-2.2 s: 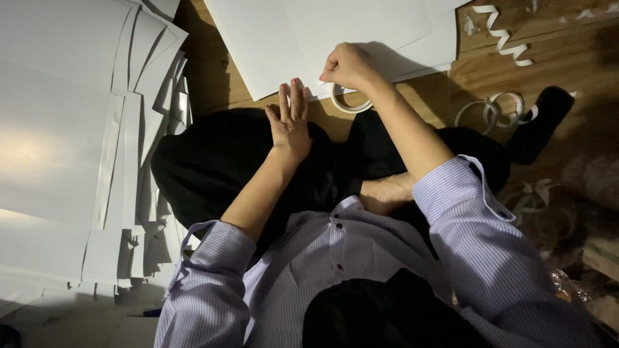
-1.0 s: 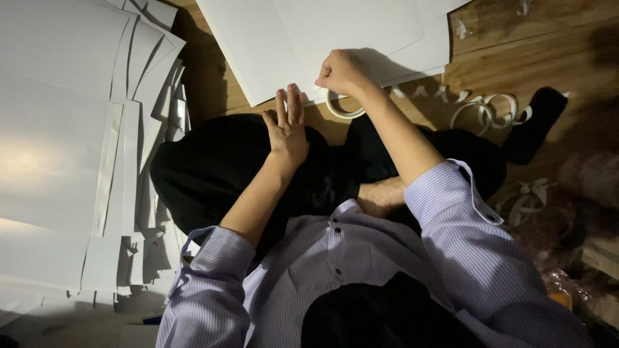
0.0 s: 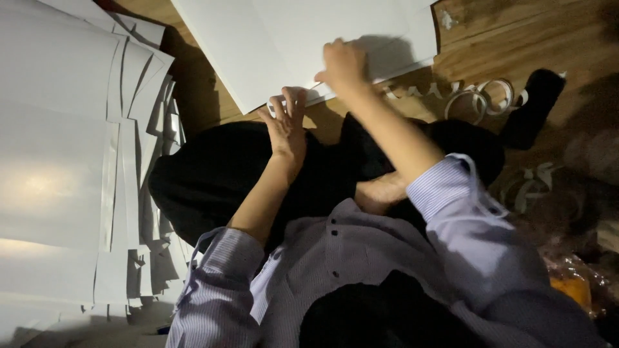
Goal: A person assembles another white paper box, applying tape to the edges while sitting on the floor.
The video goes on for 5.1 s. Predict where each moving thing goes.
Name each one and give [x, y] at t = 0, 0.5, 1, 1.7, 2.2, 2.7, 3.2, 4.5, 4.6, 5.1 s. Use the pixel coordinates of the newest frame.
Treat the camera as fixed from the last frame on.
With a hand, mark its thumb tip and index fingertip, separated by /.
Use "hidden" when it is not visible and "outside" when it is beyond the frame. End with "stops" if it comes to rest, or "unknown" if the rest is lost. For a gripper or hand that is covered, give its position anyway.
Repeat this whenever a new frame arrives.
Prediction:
white tape roll: [382, 70] [435, 37] [437, 38] [432, 43] [432, 44] [444, 40] [453, 3] [307, 132] [304, 130] [298, 131]
white paper box sheet: [295, 45] [295, 45] [295, 45] [295, 45] [295, 45] [295, 45] [295, 45] [38, 163] [24, 169] [44, 182]
left hand: [297, 128]/[302, 91] [303, 133]/[303, 89] [307, 131]/[303, 89] [307, 131]/[304, 89] [309, 130]/[305, 89] [403, 72]/[405, 26] [416, 77]/[412, 35] unknown
right hand: [314, 79]/[331, 66] [406, 31]/[406, 30] [413, 27]/[416, 24] [413, 26]/[413, 25] [412, 25]/[411, 25] [408, 22]/[415, 24] [404, 24]/[413, 15] [279, 116]/[282, 114] [275, 111]/[280, 113] [274, 109]/[279, 111]

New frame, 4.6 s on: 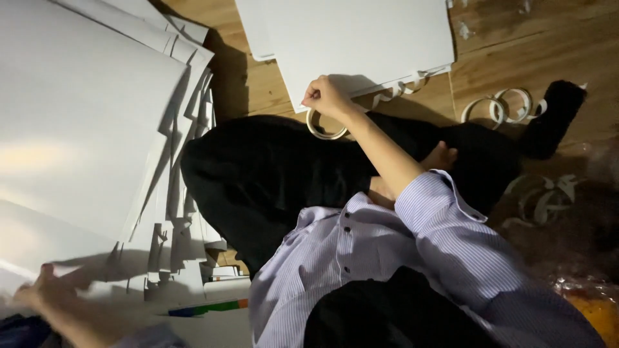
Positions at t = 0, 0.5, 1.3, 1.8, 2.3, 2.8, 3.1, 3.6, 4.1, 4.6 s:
white tape roll: [327, 123] [321, 124] [322, 127] [367, 107] [403, 99] [401, 100] [400, 101] [399, 102] stops
white paper box sheet: [77, 145] [103, 144] stops
left hand: [71, 266]/[40, 281] [157, 125]/[92, 118] [300, 131]/[298, 106] [299, 123]/[293, 105] [296, 122]/[295, 102] [296, 123]/[293, 102] [296, 124]/[293, 103] [296, 124]/[294, 103] [350, 129]/[348, 87] [348, 119]/[337, 89]
right hand: [301, 103]/[305, 105] [300, 103]/[305, 104] [303, 101]/[307, 103] [338, 91]/[346, 90] [378, 78]/[385, 76] stops

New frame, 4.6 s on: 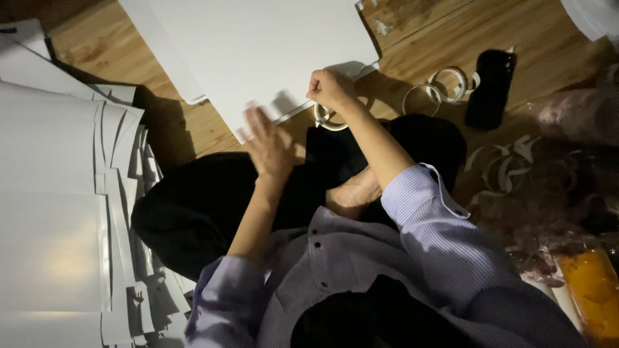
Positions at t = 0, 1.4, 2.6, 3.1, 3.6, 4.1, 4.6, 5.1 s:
white tape roll: [333, 114] [426, 52] [415, 52] [410, 65] [412, 61] [407, 65] stops
left hand: [287, 141]/[266, 116] [326, 129]/[312, 91] [320, 127]/[309, 94] [318, 129]/[307, 94] [322, 123]/[306, 91] stops
right hand: [309, 94]/[311, 91] [411, 44]/[406, 50] [385, 50]/[396, 53] [372, 60]/[396, 56] [369, 56]/[387, 51] [370, 56]/[381, 48] stops

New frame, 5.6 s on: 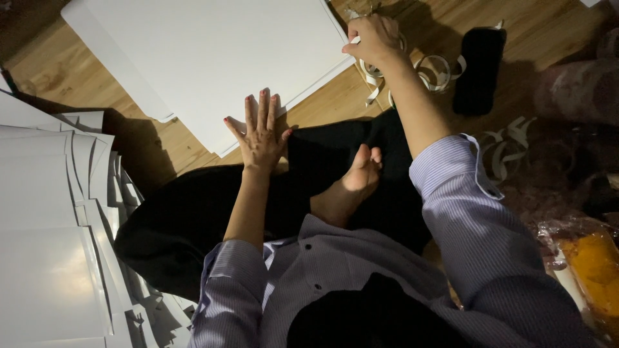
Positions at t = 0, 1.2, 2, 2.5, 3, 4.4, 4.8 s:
white tape roll: [382, 56] [392, 42] [376, 60] [384, 49] hidden [366, 104] [477, 115]
white paper box sheet: [207, 57] [207, 57] [207, 57] [207, 57] [207, 57] [166, 69] [198, 61]
left hand: [295, 130]/[274, 96] [314, 116]/[279, 82] [335, 92]/[340, 57] [342, 83]/[347, 51] [327, 94]/[316, 59] [168, 136]/[181, 128] [171, 117]/[157, 118]

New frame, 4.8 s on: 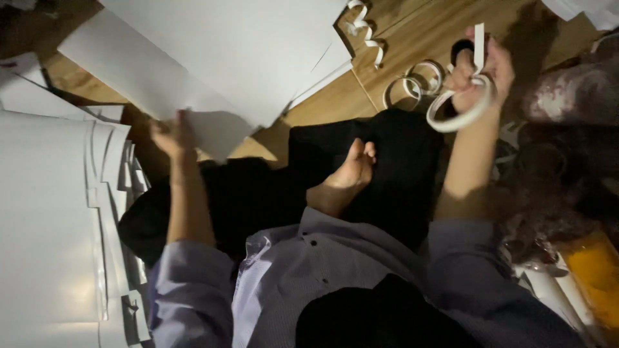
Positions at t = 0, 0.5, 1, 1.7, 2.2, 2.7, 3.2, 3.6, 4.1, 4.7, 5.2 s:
white tape roll: [459, 104] [360, 229] [333, 298] [316, 198] [307, 147] [317, 153] [269, 140] [267, 136] [258, 134] stops
white paper box sheet: [213, 63] [209, 88] [209, 88] [209, 88] [208, 83] [218, 75] stops
left hand: [186, 111]/[173, 112] [256, 168]/[249, 161] [273, 248]/[270, 235] [250, 144]/[256, 145] [202, 141]/[209, 150] [190, 128]/[179, 139] [243, 157]/[228, 135] [225, 155]/[220, 138] [247, 160]/[232, 135] [253, 165]/[229, 135] [244, 155]/[230, 129]
right hand: [486, 47]/[465, 40] [361, 169]/[311, 174] [320, 277]/[275, 228] [306, 154]/[295, 150] [294, 110]/[293, 109] [285, 118]/[290, 110] [241, 129]/[244, 125] [239, 127]/[242, 124] [232, 121]/[233, 122] stops

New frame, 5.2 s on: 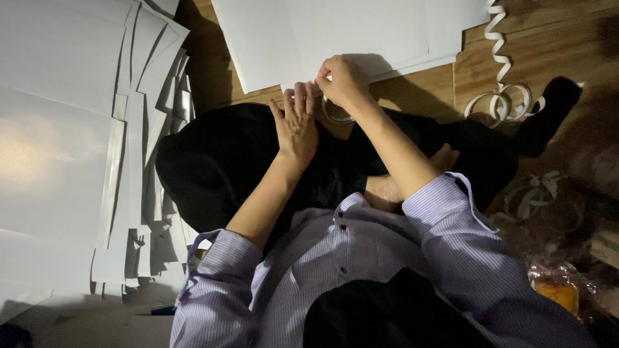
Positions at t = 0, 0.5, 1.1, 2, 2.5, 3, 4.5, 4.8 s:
white tape roll: [341, 104] [364, 97] [448, 72] [454, 72] [445, 76] [445, 77] [440, 83] [435, 88]
left hand: [311, 120]/[310, 87] [308, 117]/[311, 82] [308, 122]/[312, 87] [305, 123]/[316, 81] [306, 124]/[315, 82] [305, 123]/[313, 84] [412, 120]/[427, 65] [412, 125]/[426, 64]
right hand: [317, 78]/[318, 83] [321, 77]/[330, 65] [419, 55]/[425, 55] [431, 46]/[437, 47] [432, 47]/[434, 48] [435, 46]/[434, 51] [423, 56]/[424, 56] [427, 58]/[437, 41]

